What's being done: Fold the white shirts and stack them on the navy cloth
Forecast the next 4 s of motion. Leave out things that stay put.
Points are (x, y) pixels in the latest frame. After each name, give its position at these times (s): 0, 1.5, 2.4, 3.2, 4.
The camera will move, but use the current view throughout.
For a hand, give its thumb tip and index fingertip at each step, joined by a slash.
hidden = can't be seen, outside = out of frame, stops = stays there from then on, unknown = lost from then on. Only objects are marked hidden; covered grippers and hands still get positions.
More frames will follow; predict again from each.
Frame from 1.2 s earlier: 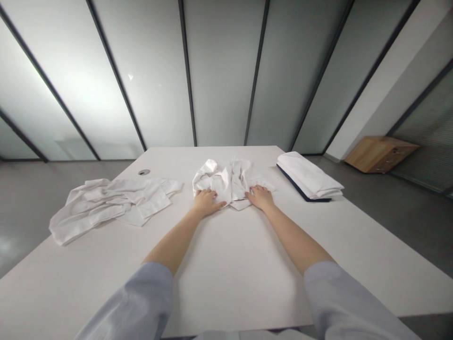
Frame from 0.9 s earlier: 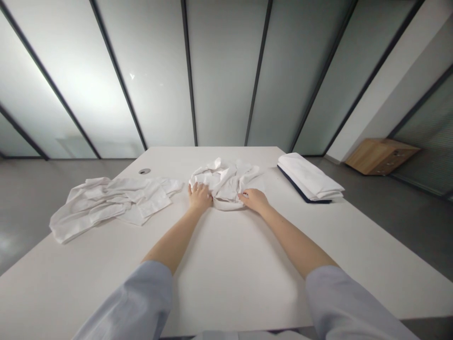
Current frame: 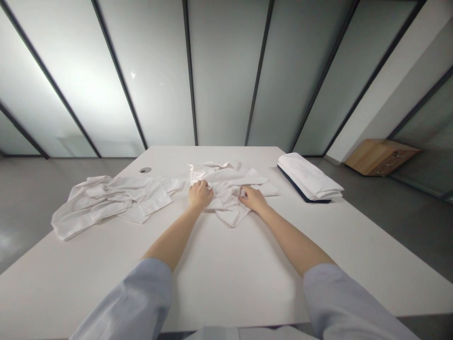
left hand: (212, 191)/(208, 186) (210, 197)/(212, 195) (216, 204)/(210, 200) (211, 216)/(212, 216) (208, 204)/(203, 195)
right hand: (240, 197)/(240, 190) (242, 196)/(241, 192) (251, 187)/(251, 191) (245, 209)/(249, 213) (243, 201)/(246, 194)

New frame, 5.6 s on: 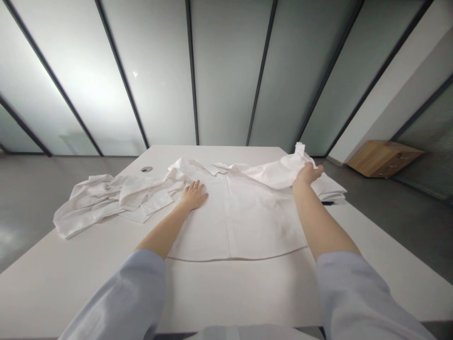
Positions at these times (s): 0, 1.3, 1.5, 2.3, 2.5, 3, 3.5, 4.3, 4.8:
white button-up shirt: (230, 203) (225, 225) (226, 227) (224, 220) (223, 218) (223, 220) (224, 217) stops
left hand: (205, 194)/(204, 185) (209, 186)/(210, 176) (210, 178)/(210, 177) (211, 193)/(204, 185) (204, 191)/(199, 184) (205, 193)/(201, 185) (206, 192)/(202, 184) (206, 195)/(204, 188) (208, 197)/(204, 189)

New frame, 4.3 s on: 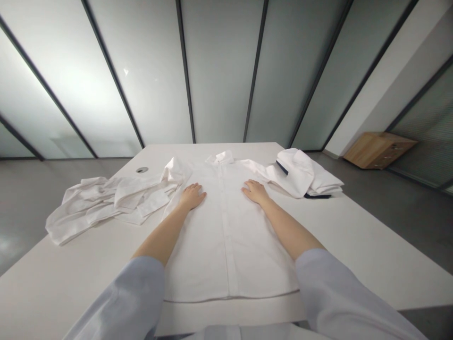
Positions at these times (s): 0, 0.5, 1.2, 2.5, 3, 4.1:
left hand: (204, 194)/(202, 187) (206, 196)/(202, 188) (206, 196)/(202, 188) (206, 193)/(202, 186) (203, 192)/(203, 183) (194, 189)/(202, 177)
right hand: (243, 189)/(243, 186) (244, 191)/(244, 186) (249, 184)/(247, 183) (266, 144)/(269, 133) (240, 189)/(238, 187) (267, 179)/(265, 177)

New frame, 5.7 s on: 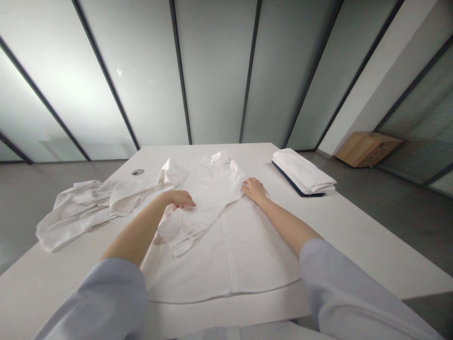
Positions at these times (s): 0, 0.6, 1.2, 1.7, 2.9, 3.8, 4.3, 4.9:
left hand: (195, 207)/(190, 206) (203, 198)/(199, 189) (206, 194)/(202, 190) (205, 197)/(201, 189) (219, 198)/(212, 188) (182, 181)/(176, 174) unknown
right hand: (244, 186)/(244, 184) (244, 179)/(246, 179) (245, 172)/(247, 175) (246, 170)/(250, 168) (227, 196)/(232, 187) stops

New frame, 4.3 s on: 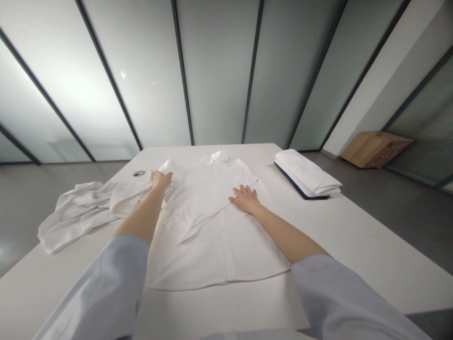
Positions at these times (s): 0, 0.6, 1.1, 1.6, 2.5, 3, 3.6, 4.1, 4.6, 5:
white button-up shirt: (219, 209) (221, 209) (222, 209) (220, 208) (220, 208) (220, 207) (220, 209) (223, 219) (224, 222) (224, 223)
right hand: (230, 198)/(233, 189) (230, 198)/(234, 191) (214, 184)/(211, 177) (247, 181)/(254, 170) (275, 182)/(278, 177) (267, 201)/(264, 202) (252, 200)/(253, 194) (253, 189)/(252, 182) (248, 181)/(252, 179) (242, 184)/(242, 178)

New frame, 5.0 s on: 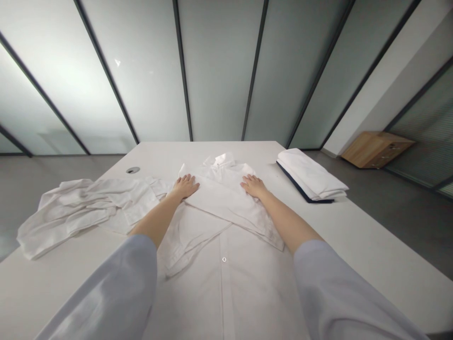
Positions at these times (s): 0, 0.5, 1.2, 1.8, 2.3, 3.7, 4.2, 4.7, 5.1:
white button-up shirt: (222, 225) (225, 243) (227, 251) (225, 255) (226, 255) (224, 241) (224, 224) (222, 206) (221, 198)
left hand: (197, 185)/(195, 178) (198, 198)/(193, 188) (210, 194)/(204, 184) (203, 183)/(201, 176) (200, 186)/(203, 184) (221, 195)/(214, 185) (222, 199)/(212, 189) (219, 198)/(212, 189) (219, 194)/(212, 184)
right hand: (242, 184)/(243, 178) (244, 197)/(246, 189) (231, 192)/(235, 183) (237, 181)/(234, 177) (239, 181)/(235, 178) (222, 199)/(227, 192) (224, 191)/(230, 184) stops

